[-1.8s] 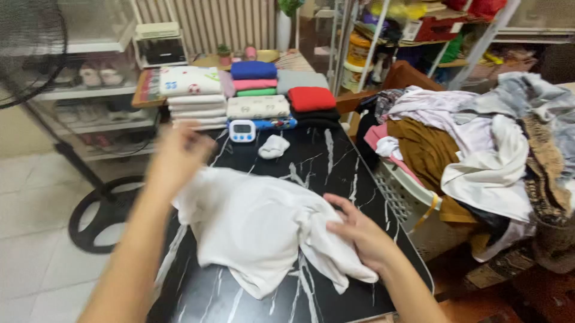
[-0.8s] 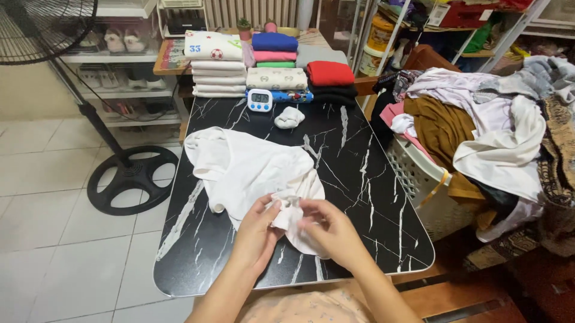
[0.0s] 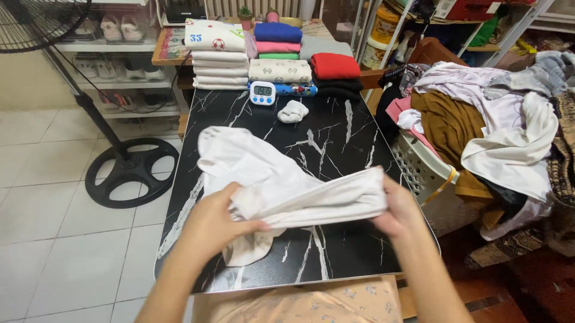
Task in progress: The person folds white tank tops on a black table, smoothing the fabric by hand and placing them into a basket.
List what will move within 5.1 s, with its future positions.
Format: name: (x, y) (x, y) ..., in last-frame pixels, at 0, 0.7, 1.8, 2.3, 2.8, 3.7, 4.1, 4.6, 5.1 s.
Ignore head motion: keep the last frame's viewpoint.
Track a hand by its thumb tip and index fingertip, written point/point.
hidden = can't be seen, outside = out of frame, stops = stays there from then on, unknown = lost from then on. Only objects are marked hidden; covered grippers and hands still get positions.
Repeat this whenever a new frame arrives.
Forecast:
white tank top: (270, 193) (273, 198) (284, 204) (293, 208) (295, 217) (299, 218) (273, 195) (262, 195) (264, 219)
left hand: (266, 225)/(245, 198) (239, 210)/(244, 189) (243, 197)/(245, 177) (214, 181)/(227, 178) (262, 206)/(270, 183) (257, 171)/(278, 178) (191, 162)/(217, 153) (157, 173)/(184, 167) (226, 182)/(258, 187)
right hand: (379, 171)/(362, 174) (292, 247)/(290, 203) (337, 185)/(315, 185) (405, 167)/(397, 160) (318, 216)/(304, 203) (296, 264)/(291, 253) (322, 214)/(328, 184) (420, 179)/(413, 168) (278, 200)/(293, 191)

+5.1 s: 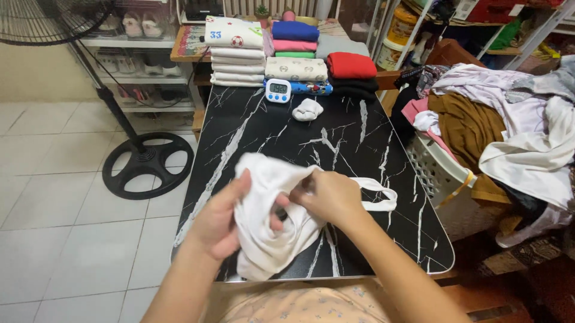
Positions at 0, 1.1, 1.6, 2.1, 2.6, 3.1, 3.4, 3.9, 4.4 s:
white tank top: (279, 214) (287, 203) (275, 213) (287, 199) (317, 205) (321, 177) (317, 204) (288, 186) (295, 176)
left hand: (244, 174)/(275, 181) (195, 181)/(213, 174) (202, 184)/(220, 180) (172, 182)/(187, 172) (210, 193)/(211, 194) (87, 117)/(86, 119) (165, 102)/(162, 104) (182, 103)/(179, 102) (307, 242)/(308, 227)
right hand: (292, 196)/(306, 187) (464, 159)/(462, 158) (306, 211)/(316, 201) (391, 155)/(381, 153) (449, 142)/(438, 136) (506, 165)/(519, 96) (409, 162)/(411, 119) (374, 189)/(357, 164) (402, 141)/(404, 130)

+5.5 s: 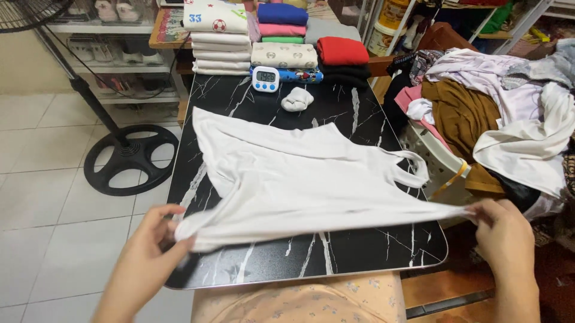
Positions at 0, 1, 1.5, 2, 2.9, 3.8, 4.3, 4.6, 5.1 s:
white tank top: (296, 184) (288, 196) (289, 203) (293, 206) (285, 189) (295, 216) (276, 196) (272, 185) (272, 175)
left hand: (192, 238)/(186, 211) (170, 245)/(158, 253) (172, 221)/(177, 204) (167, 270)/(164, 258) (158, 239)/(158, 197) (160, 122)/(157, 115) (175, 108)/(173, 108) (184, 88)/(176, 79) (321, 128)/(318, 127)
right hand: (477, 215)/(470, 208) (374, 223)/(372, 210) (400, 230)/(383, 220) (352, 282)/(366, 272) (420, 211)/(421, 186) (388, 130)/(384, 132) (332, 123)/(337, 127) (321, 106)/(325, 103) (368, 190)/(354, 178)

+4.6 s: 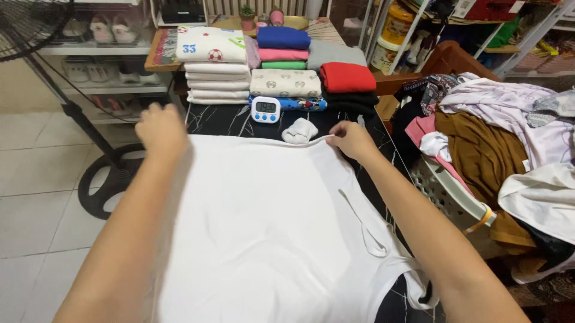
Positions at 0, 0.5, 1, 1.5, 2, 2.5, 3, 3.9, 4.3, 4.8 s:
left hand: (178, 123)/(169, 114) (328, 170)/(325, 168) (336, 175)/(327, 149) (357, 268)/(354, 226) (357, 308)/(360, 248) (354, 308)/(358, 253) (353, 308)/(357, 254) outside/(356, 255) outside/(357, 254) outside/(359, 256)
right hand: (327, 140)/(332, 136) (386, 246)/(368, 229) (422, 169)/(425, 167) (426, 253)/(437, 249) (488, 241)/(490, 233) (476, 254)/(477, 240) (442, 251)/(436, 238) (433, 247)/(407, 230) (394, 248)/(396, 231) (416, 246)/(416, 236)

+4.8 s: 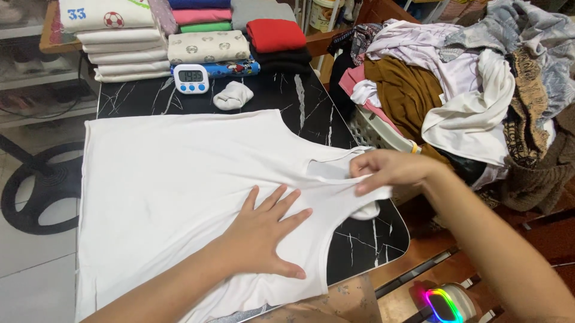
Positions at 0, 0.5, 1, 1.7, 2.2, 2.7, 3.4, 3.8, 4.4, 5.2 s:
white tank top: (216, 206) (217, 204) (216, 207) (220, 208) (217, 203) (229, 198) (226, 200) (230, 201) (235, 204) (234, 202)
left hand: (301, 280)/(307, 211) (301, 280)/(306, 209) (304, 262)/(306, 204) (258, 129)/(245, 104) (279, 135)/(281, 116) (245, 147)/(244, 125) outside outside outside (120, 271)/(105, 278)
right hand: (358, 192)/(358, 183) (419, 161)/(409, 154) (385, 159)/(380, 153) (371, 122)/(374, 118) (381, 113)/(385, 108) (357, 206)/(357, 204) (329, 268)/(324, 254) (346, 256)/(343, 245) (362, 254)/(358, 247) (285, 236)/(292, 201)

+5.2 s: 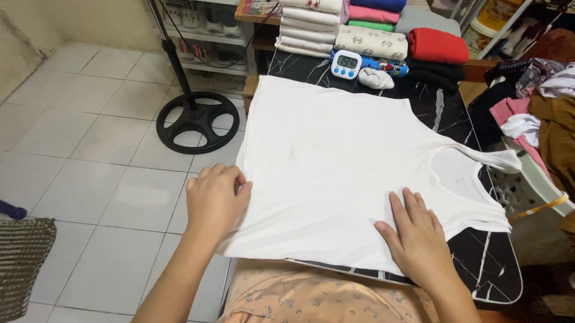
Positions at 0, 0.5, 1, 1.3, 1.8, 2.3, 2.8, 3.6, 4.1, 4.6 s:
white tank top: (341, 175) (341, 175) (341, 176) (341, 177) (337, 178) (335, 180) (338, 178) (334, 176) (329, 185) (331, 182)
left hand: (249, 186)/(238, 186) (253, 191)/(242, 191) (247, 186)/(234, 192) (239, 188)/(236, 181) (332, 222)/(332, 191) (257, 194)/(236, 162) (311, 237)/(317, 207) (307, 235)/(313, 193) (290, 92)/(281, 79) (281, 91)/(270, 75)
right hand: (378, 222)/(394, 195) (377, 229)/(389, 197) (377, 229)/(389, 199) (377, 231)/(390, 201) (335, 226)/(347, 192) (412, 216)/(434, 192) (362, 165)/(367, 140) (269, 104)/(267, 83) (373, 120)/(381, 103) (377, 118)/(393, 102)

